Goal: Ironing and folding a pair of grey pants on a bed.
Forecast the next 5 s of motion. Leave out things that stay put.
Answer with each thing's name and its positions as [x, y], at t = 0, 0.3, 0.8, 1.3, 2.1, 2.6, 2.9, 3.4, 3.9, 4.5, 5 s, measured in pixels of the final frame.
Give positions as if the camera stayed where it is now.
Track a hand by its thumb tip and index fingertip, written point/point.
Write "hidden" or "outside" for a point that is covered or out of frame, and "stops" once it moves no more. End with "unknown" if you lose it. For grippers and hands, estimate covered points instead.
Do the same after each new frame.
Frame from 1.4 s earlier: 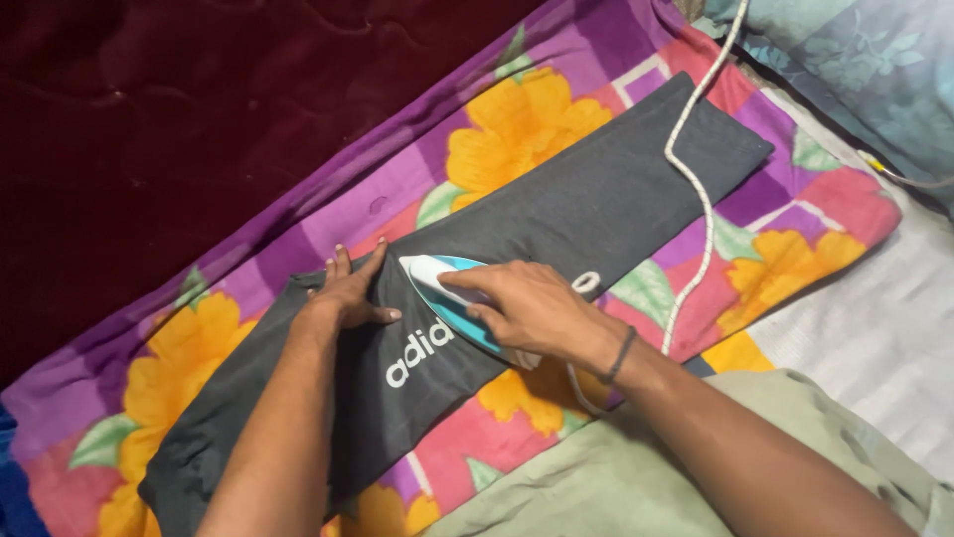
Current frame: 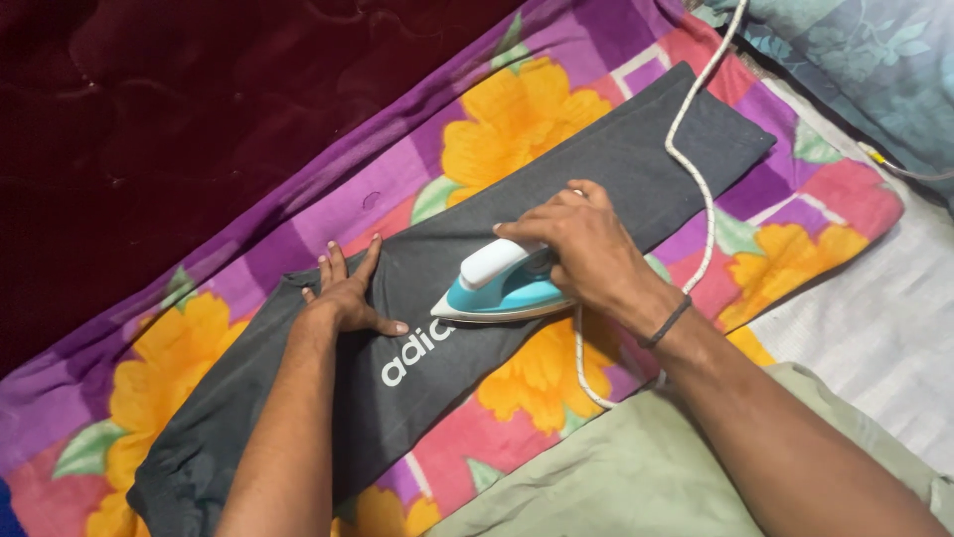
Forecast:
teal and white iron: [514, 283] [483, 289] [729, 105] [563, 211] [510, 270] [536, 252] [504, 272] [607, 200] [516, 273] [501, 254] [521, 286]
left hand: [404, 340]/[374, 237] [407, 342]/[375, 238] [474, 322]/[475, 266] [489, 364]/[496, 335] [448, 356]/[396, 274] [452, 356]/[401, 272] stops
right hand: [563, 265]/[500, 235] [531, 273]/[482, 230] [739, 137]/[791, 80] [599, 202]/[572, 166] [504, 268]/[487, 237] [540, 249]/[521, 217] [504, 258]/[486, 229] [625, 195]/[613, 155] [520, 262]/[500, 234] [508, 247]/[494, 216] [505, 286]/[508, 217]

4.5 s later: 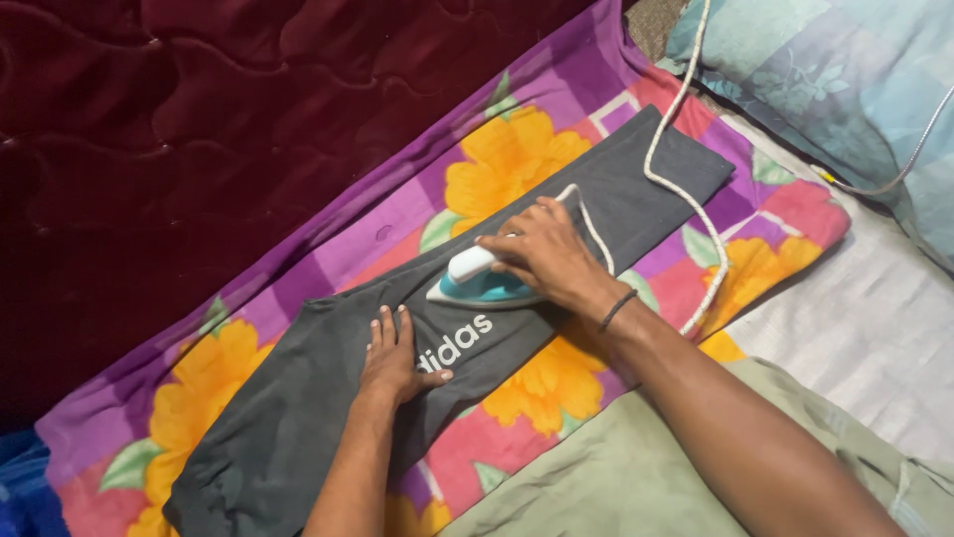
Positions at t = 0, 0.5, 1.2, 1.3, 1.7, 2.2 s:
teal and white iron: [492, 276] [513, 298] [393, 403] [382, 406] [387, 438] [394, 449]
left hand: [450, 382]/[399, 308] [378, 423]/[329, 367] [363, 438]/[323, 389] [364, 444]/[324, 392] [376, 452]/[324, 384] [379, 458]/[327, 387]
right hand: [498, 269]/[483, 244] [500, 298]/[498, 240] [350, 383]/[375, 329] [338, 383]/[354, 325] [344, 410]/[354, 351] [350, 420]/[359, 361]

